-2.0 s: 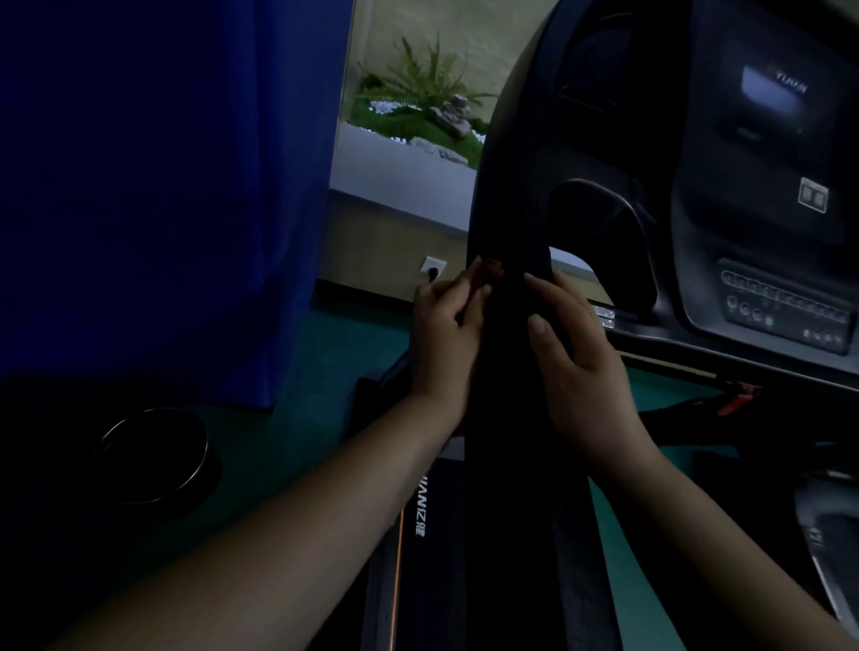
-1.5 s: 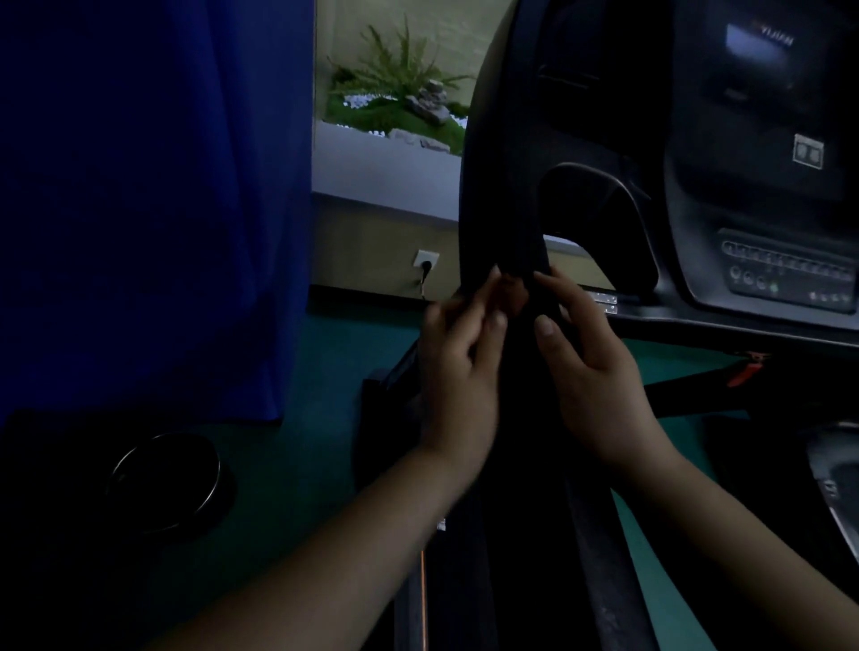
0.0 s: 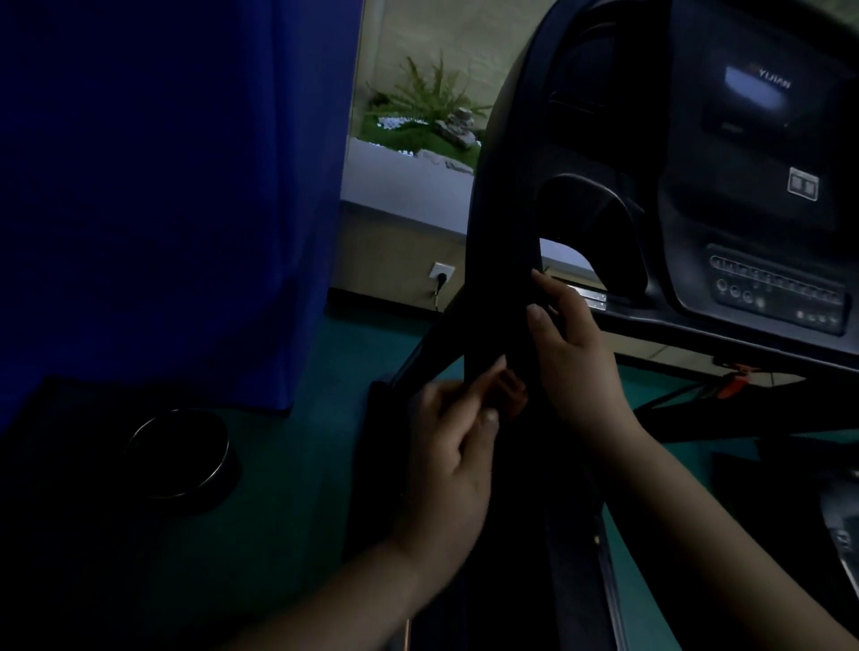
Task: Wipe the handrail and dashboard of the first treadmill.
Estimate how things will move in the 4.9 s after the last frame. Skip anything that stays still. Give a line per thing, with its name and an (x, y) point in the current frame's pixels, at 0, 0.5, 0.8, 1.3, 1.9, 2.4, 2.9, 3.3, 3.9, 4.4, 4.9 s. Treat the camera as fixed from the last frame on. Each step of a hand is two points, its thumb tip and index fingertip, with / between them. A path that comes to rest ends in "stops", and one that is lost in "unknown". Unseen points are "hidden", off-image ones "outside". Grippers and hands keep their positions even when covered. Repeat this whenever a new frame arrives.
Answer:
reddish-brown cleaning cloth: (507, 393) (499, 394) (502, 423) (527, 592) (530, 627) (529, 558) (511, 513) (502, 434) (441, 462) (690, 439) (655, 352)
left hand: (494, 411)/(506, 358) (486, 404)/(484, 354) (490, 438)/(501, 399) (512, 616)/(527, 546) (509, 638)/(522, 563) (508, 581)/(513, 509) (492, 543)/(495, 478) (486, 448)/(492, 398) (490, 383)/(499, 345) (729, 358)/(713, 347) (602, 333)/(610, 297)
right hand: (529, 304)/(528, 268) (545, 387)/(536, 334) (551, 384)/(534, 337) (555, 432)/(544, 374) (606, 595)/(575, 516) (613, 603)/(582, 525) (606, 594)/(578, 514) (605, 594)/(580, 516) (593, 572)/(593, 500) (811, 372)/(778, 310) (691, 304)/(698, 286)

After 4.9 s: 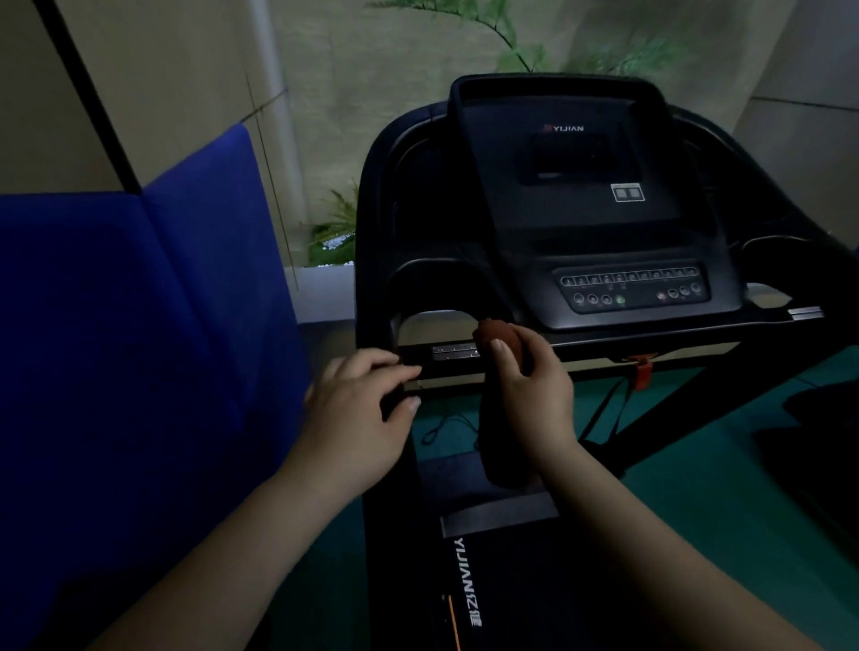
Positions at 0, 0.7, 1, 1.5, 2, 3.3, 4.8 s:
reddish-brown cleaning cloth: (498, 383) (446, 355) (468, 341) (424, 336) (432, 349) (433, 337) hidden
left hand: (416, 390)/(422, 358) (403, 365)/(396, 318) (402, 367)/(396, 320) (406, 355)/(407, 317) (406, 357)/(410, 318) (401, 357)/(408, 323) (404, 354)/(405, 314)
right hand: (501, 337)/(512, 319) (440, 359)/(455, 333) (475, 336)/(486, 311) (425, 337)/(434, 320) (407, 351)/(415, 332) (439, 320)/(439, 338) (422, 327)/(420, 342)

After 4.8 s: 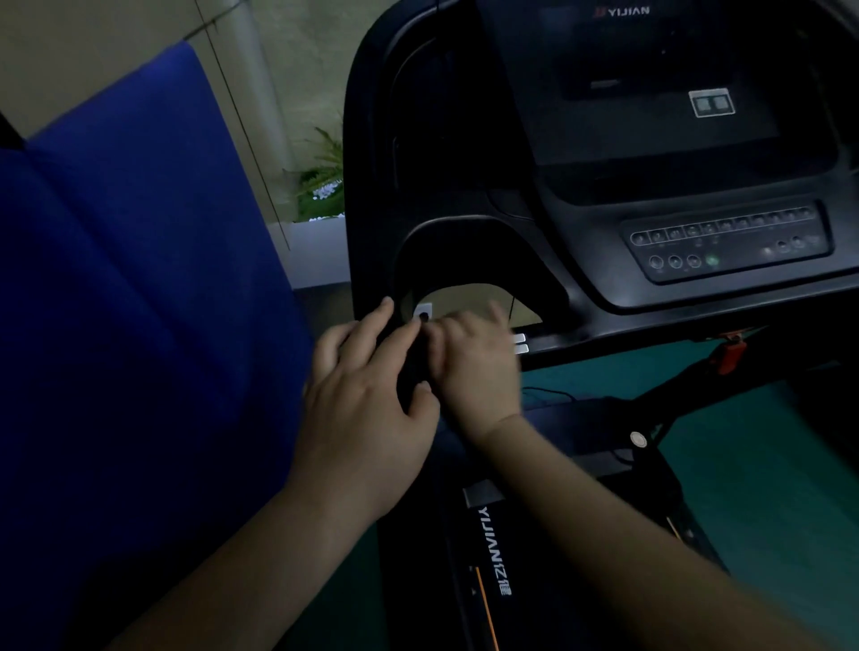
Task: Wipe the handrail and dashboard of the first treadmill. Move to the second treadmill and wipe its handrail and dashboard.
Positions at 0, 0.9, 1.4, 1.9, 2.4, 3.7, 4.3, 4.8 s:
reddish-brown cleaning cloth: hidden (478, 328) (492, 325) (511, 320) (513, 320) hidden outside hidden
left hand: (428, 377)/(425, 311) (404, 376)/(408, 301) (404, 375)/(408, 300) (402, 375)/(407, 300) (401, 376)/(407, 303) (295, 610)/(307, 577) outside unknown
right hand: (447, 318)/(442, 334) (496, 310)/(487, 326) (508, 312)/(499, 317) (524, 313)/(518, 313) (525, 317)/(519, 313) outside outside unknown

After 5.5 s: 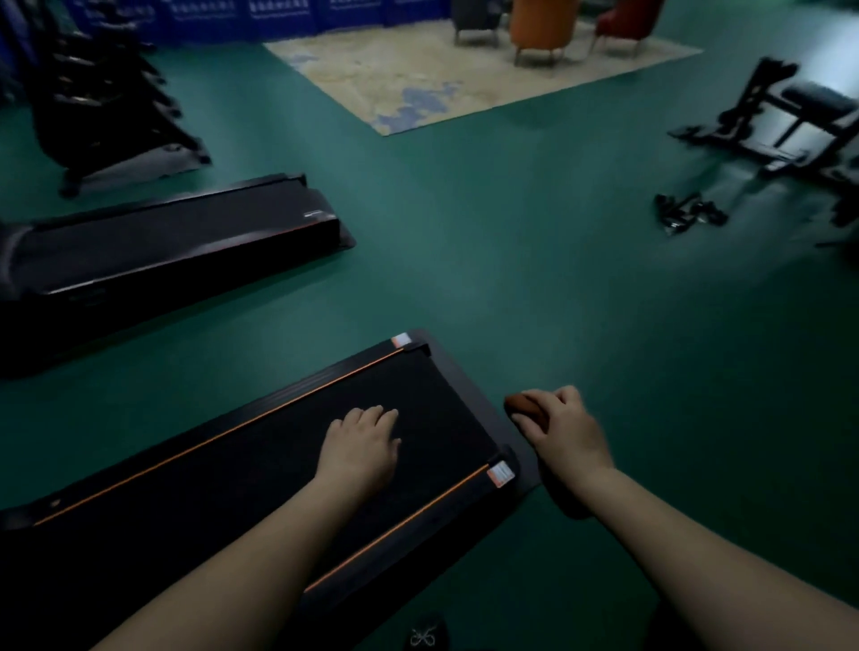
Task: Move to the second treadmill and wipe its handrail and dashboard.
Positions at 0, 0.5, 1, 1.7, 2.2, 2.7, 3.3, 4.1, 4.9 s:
reddish-brown cleaning cloth: (542, 443) (650, 385) (729, 303) (650, 191) (564, 134) (484, 113) (389, 94) (248, 87) (79, 77)
left hand: (400, 433)/(395, 401) (520, 348)/(517, 325) (597, 293)/(586, 276) (554, 198)/(543, 188) (497, 152)/(481, 144) (432, 138)/(415, 133) (345, 115)/(327, 111) (214, 115)/(191, 115) (51, 106)/(25, 104)
right hand: (516, 415)/(523, 394) (632, 351)/(640, 342) (710, 275)/(713, 270) (634, 173)/(635, 170) (550, 121)/(546, 119) (469, 102)/(465, 101) (373, 83)/(370, 83) (230, 77)/(225, 79) (64, 68)/(53, 64)

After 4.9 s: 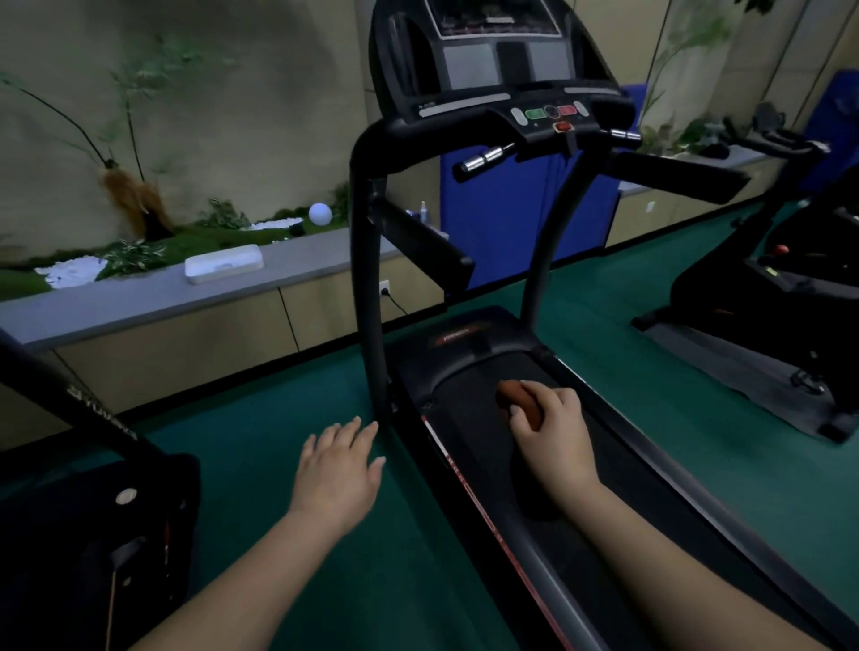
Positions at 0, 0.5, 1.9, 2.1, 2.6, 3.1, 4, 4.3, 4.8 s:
reddish-brown cleaning cloth: (523, 432) (486, 276) (427, 225) (426, 225) (411, 217) (397, 209) (391, 202) (388, 197) (404, 201)
left hand: (383, 449)/(374, 410) (380, 319)/(372, 296) (396, 218)/(399, 208) (393, 226)/(394, 206) (372, 223)/(371, 200) (362, 183)/(349, 144) (370, 167)/(361, 125) stops
right hand: (515, 405)/(522, 380) (483, 247)/(485, 235) (414, 218)/(406, 207) (416, 222)/(407, 209) (403, 221)/(395, 204) (386, 212)/(395, 197) (381, 201)/(392, 192) (375, 193)/(389, 189) (374, 188)/(390, 185)

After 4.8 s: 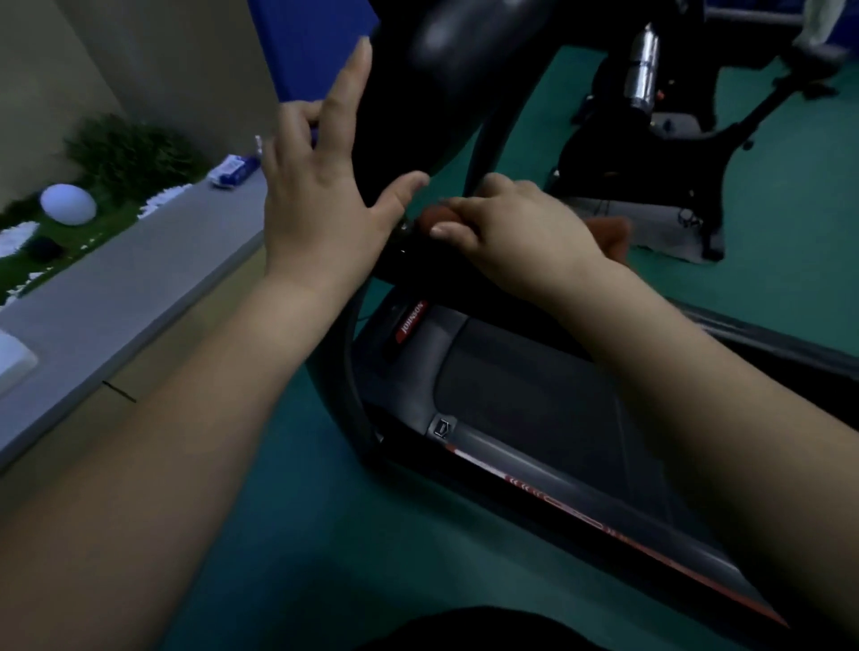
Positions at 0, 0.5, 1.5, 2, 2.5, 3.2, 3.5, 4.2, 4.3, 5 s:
reddish-brown cleaning cloth: (526, 231) (568, 255) (581, 295) (603, 288) (683, 294) (846, 338) outside outside outside outside
left hand: (415, 172)/(347, 48) (415, 178)/(354, 49) (390, 217)/(347, 95) (395, 224)/(346, 104) (417, 230)/(347, 109) (577, 316)/(559, 262) (613, 319)/(569, 260) (659, 331)/(603, 267) stops
right hand: (432, 220)/(435, 190) (413, 247)/(417, 201) (465, 271)/(433, 242) (485, 289)/(450, 247) (537, 306)/(516, 249) (735, 338)/(689, 276) (743, 357)/(692, 282) outside outside outside

